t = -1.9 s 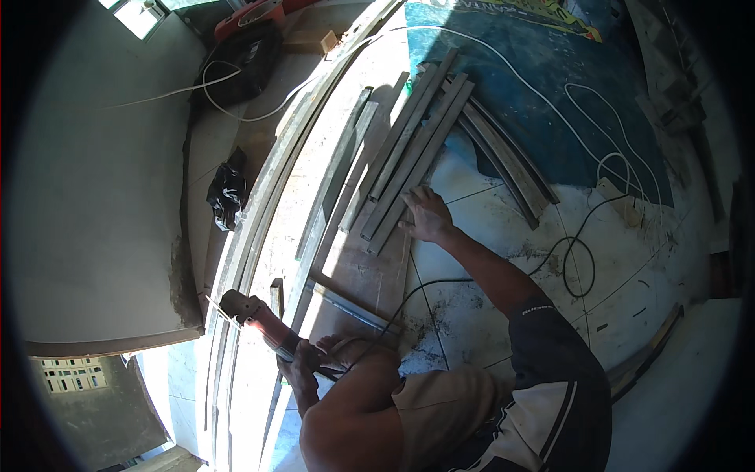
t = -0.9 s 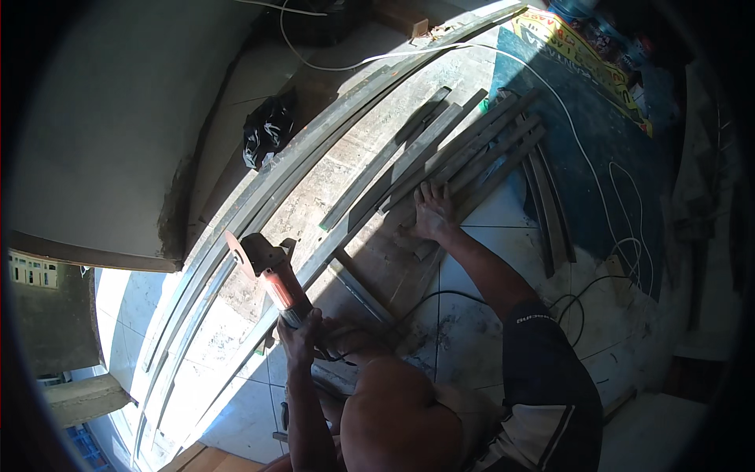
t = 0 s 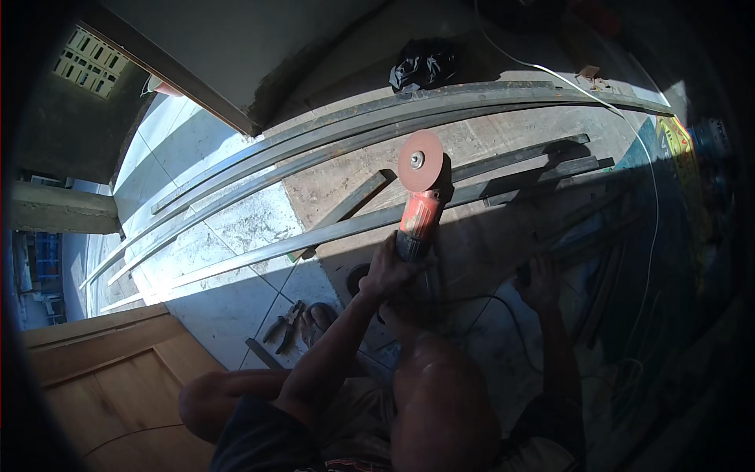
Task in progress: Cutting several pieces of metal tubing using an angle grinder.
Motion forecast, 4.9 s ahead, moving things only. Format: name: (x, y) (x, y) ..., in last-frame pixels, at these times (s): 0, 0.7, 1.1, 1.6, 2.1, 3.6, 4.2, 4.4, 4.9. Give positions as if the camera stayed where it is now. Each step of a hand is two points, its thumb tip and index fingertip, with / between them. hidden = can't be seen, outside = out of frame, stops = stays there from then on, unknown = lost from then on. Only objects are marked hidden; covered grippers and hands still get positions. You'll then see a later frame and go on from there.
red angle grinder: (419, 210) (535, 234) (590, 273) (575, 272) (567, 267) (555, 264) (553, 264) stops
short metal tube with green end: (517, 156) (517, 156) (519, 154) (530, 157) (519, 173) (512, 175) (516, 177) (515, 176) (525, 181)
long square metal tube: (324, 234) (324, 234) (324, 234) (324, 234) (401, 203) (397, 202) (401, 203) (397, 202) (412, 206)
bunch of short cut metal tubes: (584, 240) (593, 253) stops
left hand: (431, 261)/(411, 239) (502, 267)/(496, 238) (462, 170)/(455, 157) (431, 185)/(431, 171) (396, 201)/(410, 188) (385, 195)/(382, 190) (399, 199)/(397, 192) (391, 197)/(388, 192) (415, 201)/(421, 190)
right hand: (513, 283)/(531, 255) (521, 257)/(516, 233) (571, 293)/(574, 258) (565, 286)/(562, 261) (556, 279)/(552, 259) (545, 276)/(541, 256) (540, 274)/(536, 262) stops

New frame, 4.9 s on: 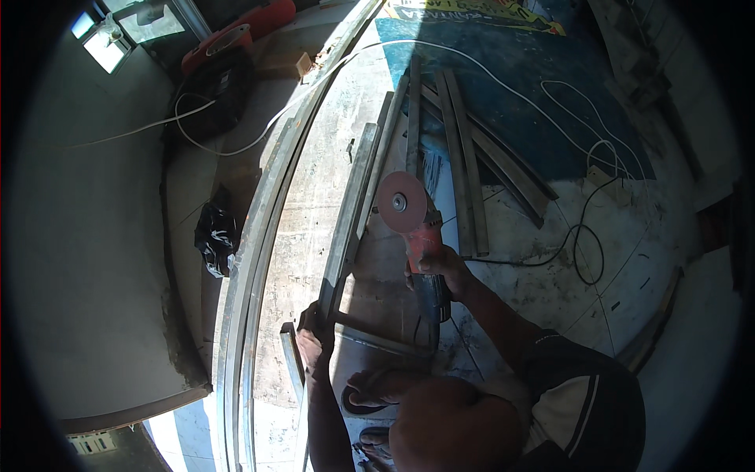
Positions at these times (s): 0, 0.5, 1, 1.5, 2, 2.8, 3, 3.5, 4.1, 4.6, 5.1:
red angle grinder: (422, 244) (422, 244) (421, 247) (418, 248) (415, 255) (402, 289) (383, 322) (367, 332) (364, 335) (363, 334) (370, 333)
short metal tube with green end: (349, 212) (352, 216) (348, 217) (347, 217) (345, 218) (326, 258) stops
long square metal tube: (319, 328) (321, 328) (320, 328) (318, 332) (315, 339) (298, 408) (297, 414) (290, 430) stops
left hand: (318, 321)/(313, 310) (338, 316)/(330, 312) (335, 314)/(326, 314) (338, 318)/(323, 313) (334, 328)/(319, 325) (320, 383)/(303, 377) (317, 383)/(303, 376) stops
right hand: (421, 268)/(413, 255) (420, 270)/(413, 258) (419, 271)/(412, 259) (415, 275)/(409, 261) (413, 279)/(406, 266) (407, 307)/(396, 282) (392, 343)/(379, 316) (383, 354)/(377, 338) (378, 353)/(377, 339) (377, 353)/(374, 337) (383, 348)/(375, 331)

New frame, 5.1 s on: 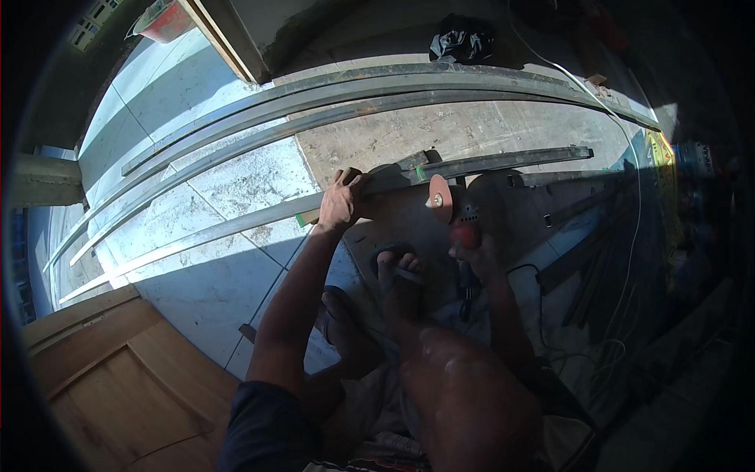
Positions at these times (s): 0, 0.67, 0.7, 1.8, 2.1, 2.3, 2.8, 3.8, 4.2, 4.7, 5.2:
red angle grinder: (462, 230) (462, 212) (463, 213) (455, 220) (456, 220) (456, 219) (456, 219) (524, 223) (511, 218) stops
long square metal tube: (316, 202) (297, 207) (299, 206) (315, 201) (315, 202) (315, 202) (314, 201) (362, 193) (359, 208) stops
left hand: (377, 197)/(371, 178) (370, 193)/(373, 177) (369, 193)/(372, 178) (357, 196)/(367, 177) (358, 195)/(368, 177) (357, 195)/(367, 177) (358, 196)/(367, 177) (415, 182)/(410, 175) (404, 195)/(396, 196) stops
right hand: (456, 250)/(462, 234) (402, 274)/(402, 258) (405, 273)/(404, 257) (446, 247)/(452, 234) (447, 245)/(453, 232) (447, 244)/(453, 230) (446, 243)/(451, 229) (513, 237)/(517, 219) (501, 234)/(505, 215) (497, 235)/(500, 217) (494, 233)/(498, 217)

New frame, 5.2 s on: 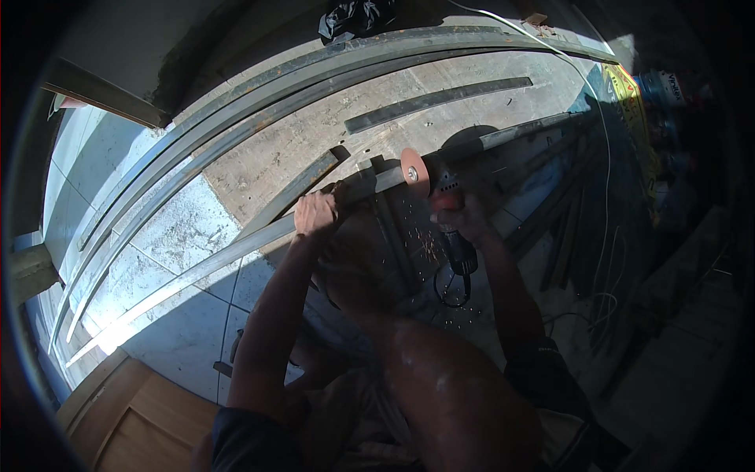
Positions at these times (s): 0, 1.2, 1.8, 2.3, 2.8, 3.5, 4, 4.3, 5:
long square metal tube: (287, 225) (282, 219) (284, 222) (286, 225) (286, 226) (280, 228) (270, 229) (271, 230) (279, 230)
left hand: (328, 199)/(324, 202) (324, 192)/(321, 193) (325, 197)/(322, 197) (337, 195)/(332, 203) (342, 196)/(340, 190) (330, 199)/(331, 197) (322, 202)/(327, 187) (325, 201)/(332, 186) (347, 204)/(336, 191)

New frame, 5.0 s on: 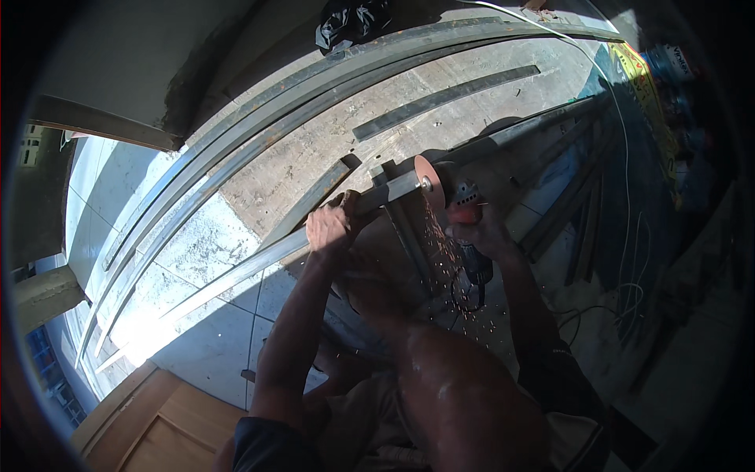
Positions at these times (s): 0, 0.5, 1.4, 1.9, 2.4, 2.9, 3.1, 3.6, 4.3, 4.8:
red angle grinder: (462, 209) (464, 205) (465, 203) (464, 200) (465, 199) (463, 199) (471, 204) (479, 222) (471, 215) (478, 202)
long square metal tube: (297, 241) (301, 240) (304, 239) (306, 240) (306, 241) (305, 241) (303, 240) (280, 250) stops
left hand: (363, 211)/(352, 199) (351, 208)/(357, 192) (353, 215)/(350, 215) (352, 211)/(348, 216) (357, 211)/(359, 197) (355, 211)/(356, 196) (353, 207)/(352, 197) (349, 235)/(336, 239) (340, 223)/(331, 215) (336, 228)/(329, 216)
right hand: (449, 232)/(454, 206) (455, 230)/(459, 210) (456, 229)/(458, 203) (455, 224)/(458, 201) (454, 222)/(456, 200) (452, 222)/(456, 197) (458, 224)/(465, 201) (466, 243)/(472, 218) (461, 238)/(464, 213) (470, 227)/(471, 192)

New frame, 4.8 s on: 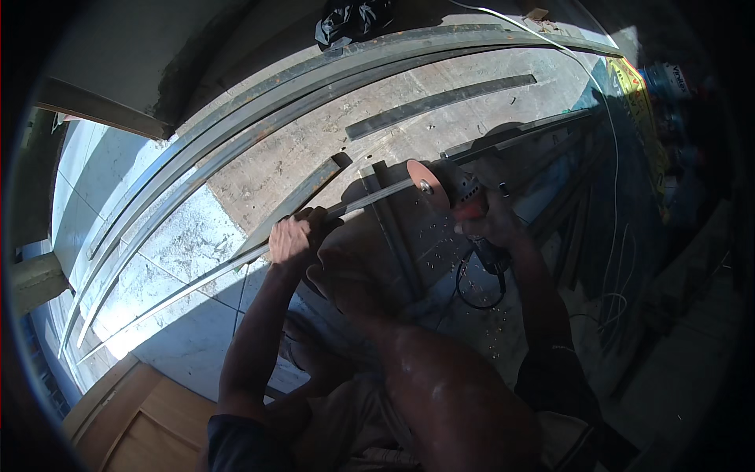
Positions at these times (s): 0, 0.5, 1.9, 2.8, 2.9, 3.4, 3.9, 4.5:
red angle grinder: (467, 206) (476, 185) (473, 176) (471, 177) (472, 177) (480, 185) (478, 208) (467, 220)
left hand: (323, 227)/(316, 213) (330, 223)/(325, 215) (333, 230)/(323, 217) (333, 231)/(323, 216) (333, 231)/(323, 216) (337, 230)/(322, 217) (342, 220)/(326, 211) (335, 214)/(327, 210)
right hand: (458, 232)/(461, 196) (475, 215)/(472, 181) (479, 207)/(480, 176) (473, 210)/(473, 178) (473, 209)/(474, 177) (479, 213)/(472, 174) (468, 234)/(471, 200) (456, 243)/(459, 219)

